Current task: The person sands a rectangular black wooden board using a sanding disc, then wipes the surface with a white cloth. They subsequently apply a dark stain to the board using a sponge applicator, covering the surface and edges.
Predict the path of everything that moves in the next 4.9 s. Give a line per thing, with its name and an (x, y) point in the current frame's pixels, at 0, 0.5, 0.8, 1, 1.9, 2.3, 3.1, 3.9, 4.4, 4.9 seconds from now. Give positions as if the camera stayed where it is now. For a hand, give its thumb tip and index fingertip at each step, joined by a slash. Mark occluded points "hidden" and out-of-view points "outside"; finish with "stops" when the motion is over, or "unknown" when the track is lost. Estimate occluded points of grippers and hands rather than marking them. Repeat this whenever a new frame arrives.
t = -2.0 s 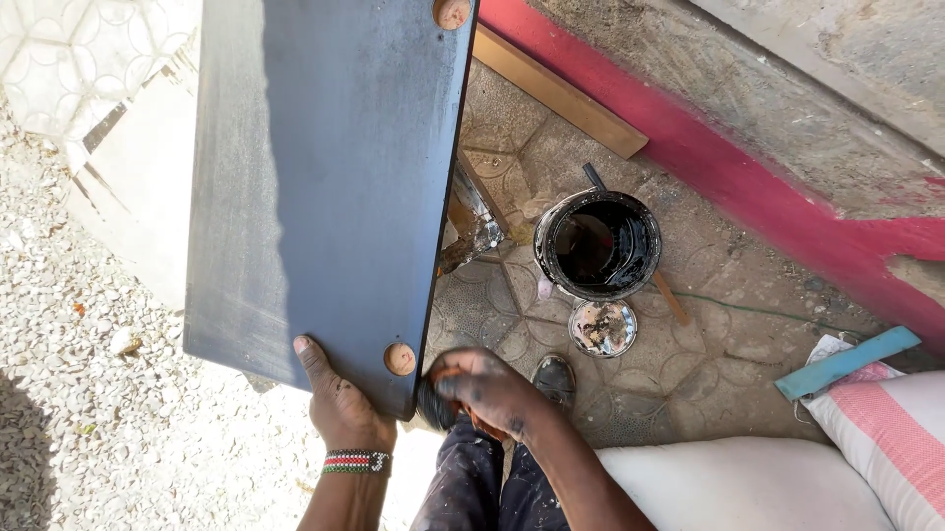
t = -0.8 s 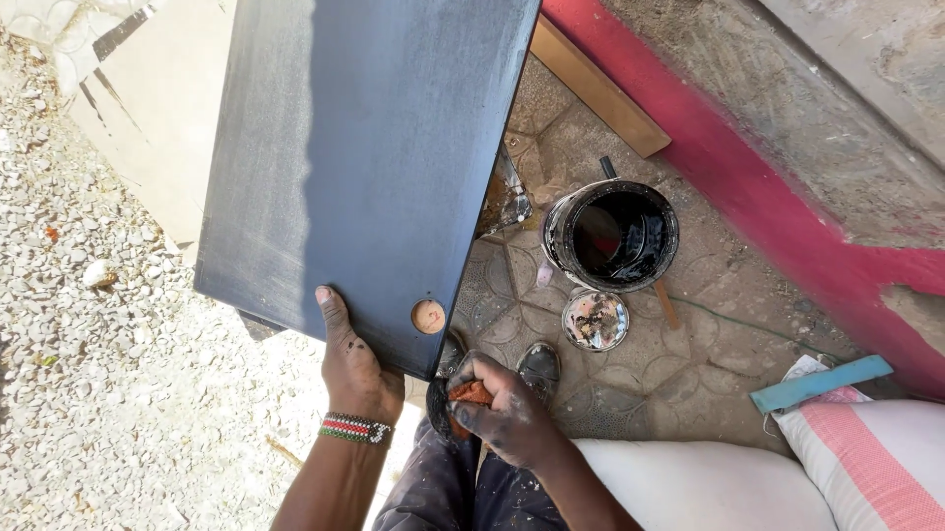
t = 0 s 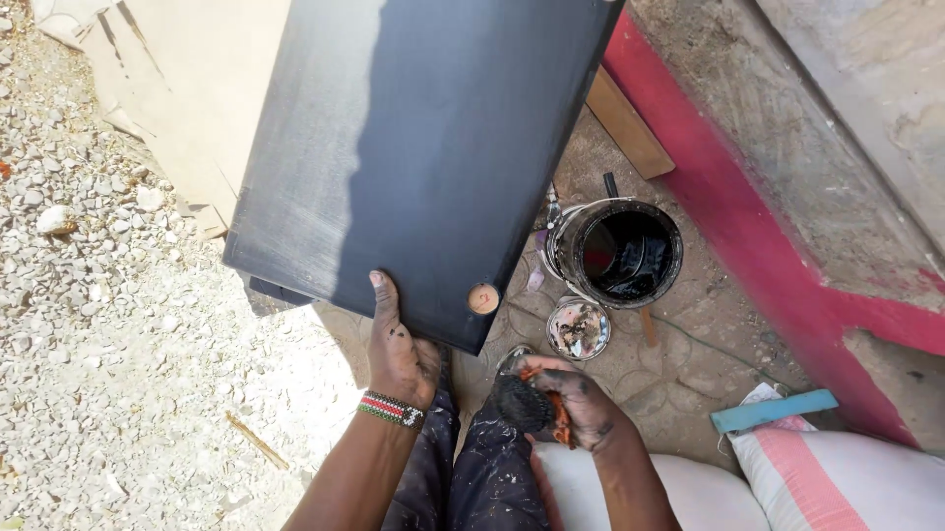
black wooden board with two round holes: (421, 125) (416, 135) (407, 68) (316, 28) (443, 56) stops
black and orange applicator pad: (527, 403) (572, 363) (649, 346) (664, 353) (629, 265) (617, 248) (594, 271) (607, 267) (595, 282) (602, 277)
left hand: (377, 274)/(405, 257) (369, 305)/(384, 269) (419, 305)/(415, 267) (409, 272)/(395, 231) (581, 270)/(594, 272) (559, 286)/(564, 281) (543, 277)/(558, 264) (535, 269)/(556, 265) (536, 263)/(558, 263) (533, 256)/(553, 262)
right hand: (530, 383)/(510, 369) (599, 333)/(567, 308) (680, 322)/(638, 292) (699, 329)/(658, 297) (627, 266)/(638, 254) (620, 257)/(613, 254) (604, 260)/(597, 259) (621, 256)/(615, 244) (603, 272)/(595, 269) (595, 276)/(596, 276)

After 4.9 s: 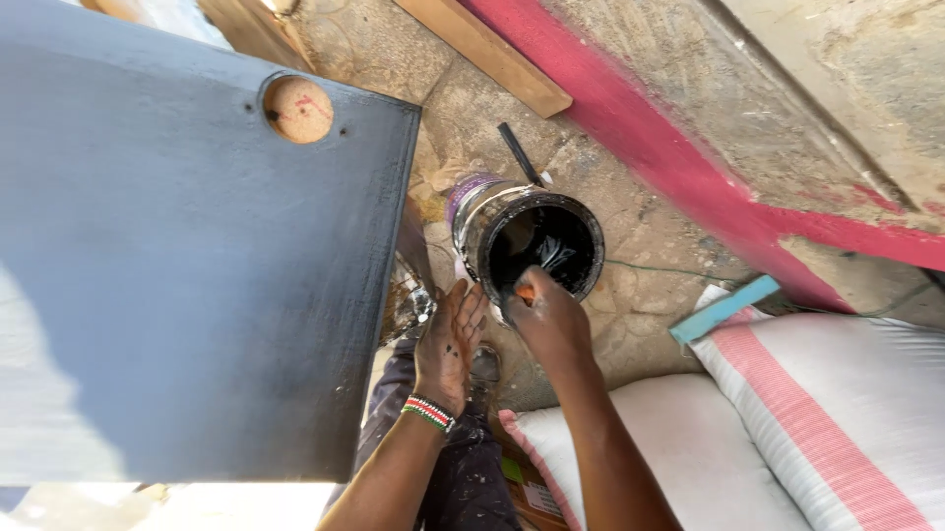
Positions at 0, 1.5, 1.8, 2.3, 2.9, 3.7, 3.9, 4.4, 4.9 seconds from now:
black and orange applicator pad: (520, 298) (382, 458) (396, 300) (470, 107) (369, 489) (424, 192) (456, 67) (393, 381) (454, 151)
left hand: (435, 297)/(464, 283) (158, 181)/(90, 314) (198, 228)/(104, 325) (216, 223)/(121, 318) (206, 212)/(99, 313) (216, 239)/(135, 325) (218, 237)/(136, 324) (217, 238)/(136, 325) (213, 234)/(109, 333)
right hand: (512, 303)/(514, 296) (388, 466)/(382, 442) (421, 303)/(407, 292) (484, 98)/(479, 67) (378, 481)/(377, 466) (451, 195)/(441, 184) (470, 82)/(473, 56) (401, 374)/(395, 356) (454, 188)/(463, 164)

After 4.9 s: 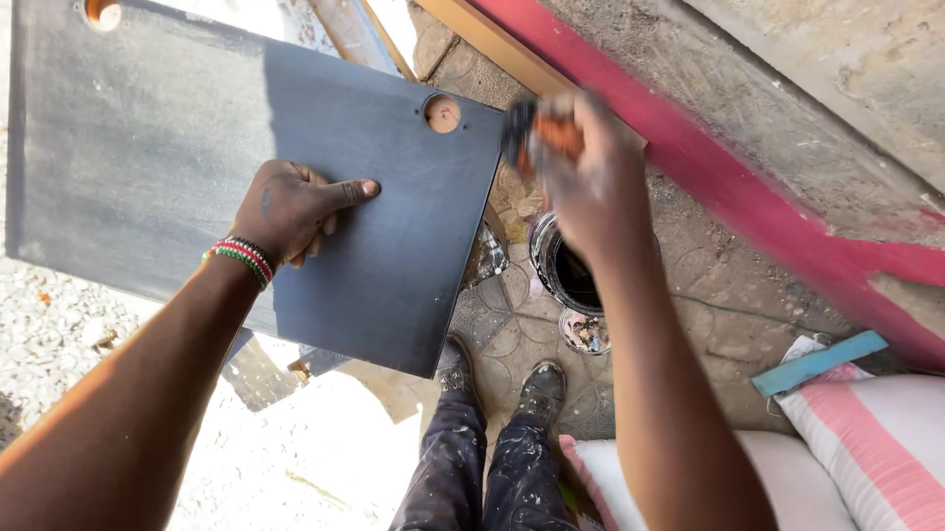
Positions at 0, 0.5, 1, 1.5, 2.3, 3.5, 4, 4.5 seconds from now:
black wooden board with two round holes: (248, 174) (248, 174) (250, 179) (247, 177) (257, 178) (286, 198) (284, 225) (307, 231)
black and orange applicator pad: (527, 136) (432, 414) (545, 320) (540, 130) (444, 447) (603, 412) (607, 349) (597, 251)
left hand: (381, 185)/(322, 231) (372, 178)/(320, 231) (332, 336)/(344, 356) (339, 307)/(311, 336) (352, 304)/(366, 308) (305, 320)/(310, 285) (392, 286)/(446, 261) (529, 326)/(542, 317)
right hand: (524, 155)/(533, 148) (437, 417)/(438, 405) (557, 318)/(555, 293) (558, 121)/(549, 123) (446, 426)/(438, 413) (617, 382)/(590, 365) (624, 332)/(613, 326) (603, 260)/(595, 248)

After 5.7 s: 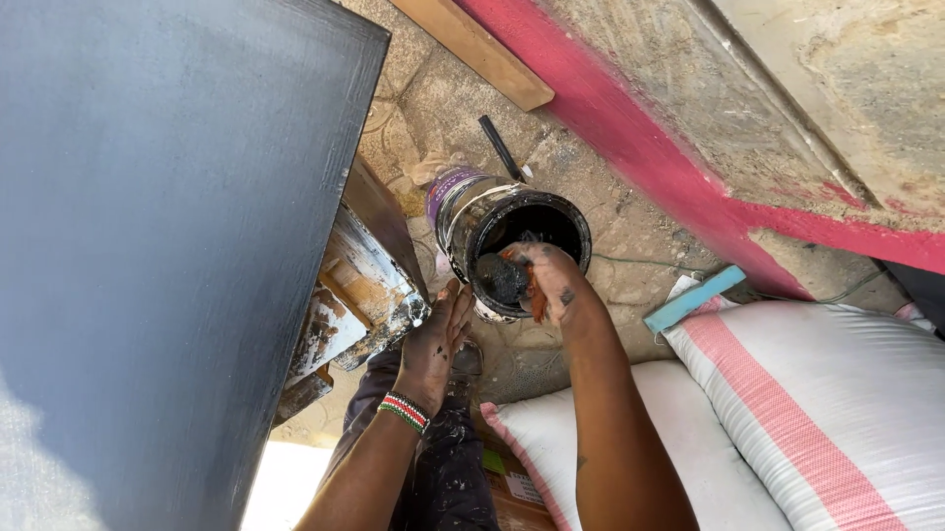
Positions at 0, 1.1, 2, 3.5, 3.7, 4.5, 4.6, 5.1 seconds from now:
black and orange applicator pad: (505, 280) (525, 325) (272, 506) outside outside outside (297, 517) (304, 398)
left hand: (441, 298)/(457, 278) (454, 422)/(462, 428) (138, 335)/(123, 384) unknown
right hand: (517, 261)/(513, 261) (556, 320)/(522, 285) outside/(267, 486) outside outside outside/(293, 511) outside/(312, 466) (312, 384)/(316, 340)

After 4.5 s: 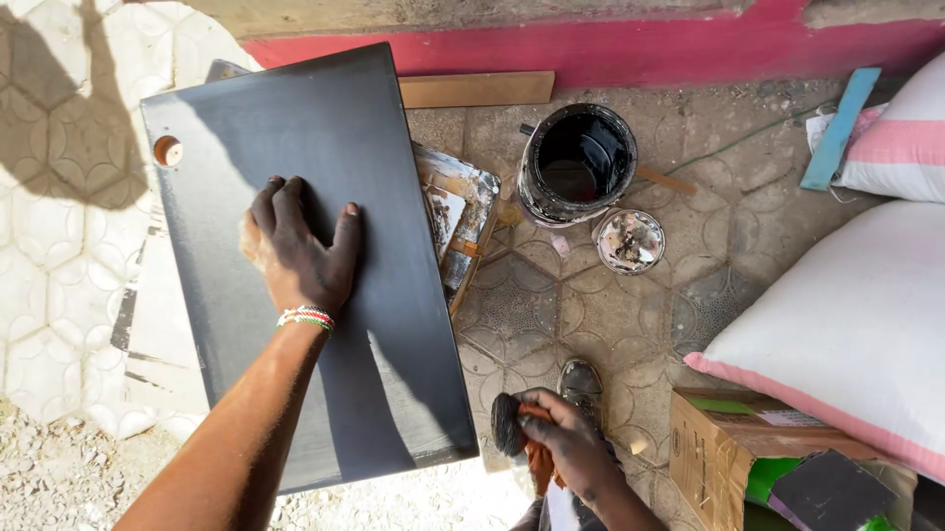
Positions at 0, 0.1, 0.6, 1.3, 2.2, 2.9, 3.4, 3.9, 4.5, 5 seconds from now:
black wooden board with two round holes: (310, 280) (310, 280) (310, 280) (310, 280) (310, 280) (320, 280) (367, 284) (366, 273) stops
black and orange applicator pad: (515, 428) (510, 397) (471, 307) (446, 168) (489, 231) (507, 303) (542, 321) (539, 176) (502, 137) (517, 311)
left hand: (350, 212)/(299, 185) (352, 214)/(298, 186) (366, 223)/(300, 197) (383, 237)/(307, 201) (376, 230)/(306, 197) (355, 223)/(302, 196) (410, 227)/(360, 198) (370, 173)/(309, 148) (371, 159)/(313, 138) (375, 162)/(322, 145)
right hand: (522, 423)/(511, 408) (517, 387)/(508, 371) (467, 288)/(463, 276) (445, 132)/(445, 149) (490, 191)/(485, 205) (510, 283)/(487, 267) (550, 299)/(525, 284) (550, 162)/(542, 152) (497, 113)/(496, 121) (521, 297)/(520, 271)

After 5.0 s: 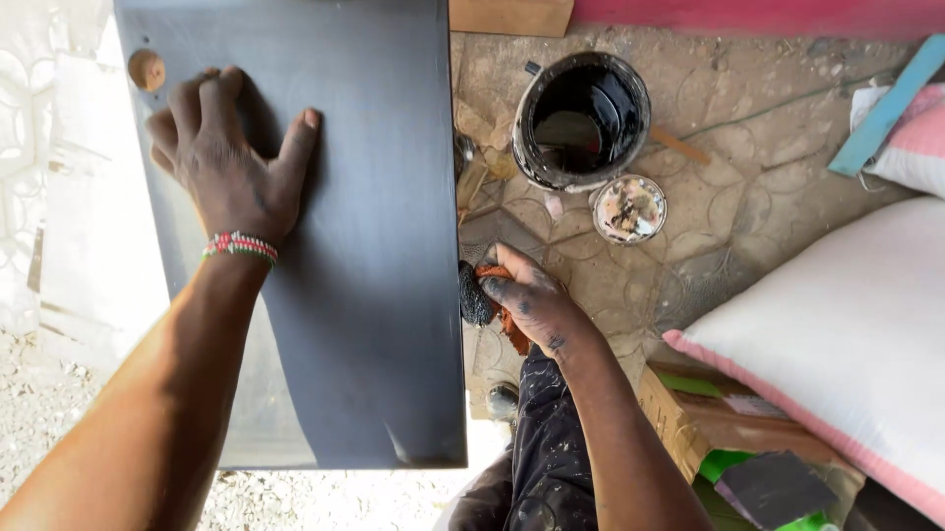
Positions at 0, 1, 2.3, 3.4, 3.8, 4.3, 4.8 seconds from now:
black wooden board with two round holes: (307, 229) (307, 229) (307, 229) (307, 229) (284, 264) (295, 248) (295, 248)
black and orange applicator pad: (483, 296) (513, 105) (476, 165) (470, 428) (527, 278) (456, 112) (436, 449)
right hand: (486, 284)/(493, 248) (534, 109)/(528, 74) (490, 159)/(460, 134) (484, 424)/(462, 395) (536, 269)/(534, 238) (456, 113)/(462, 104) (450, 458)/(445, 451)

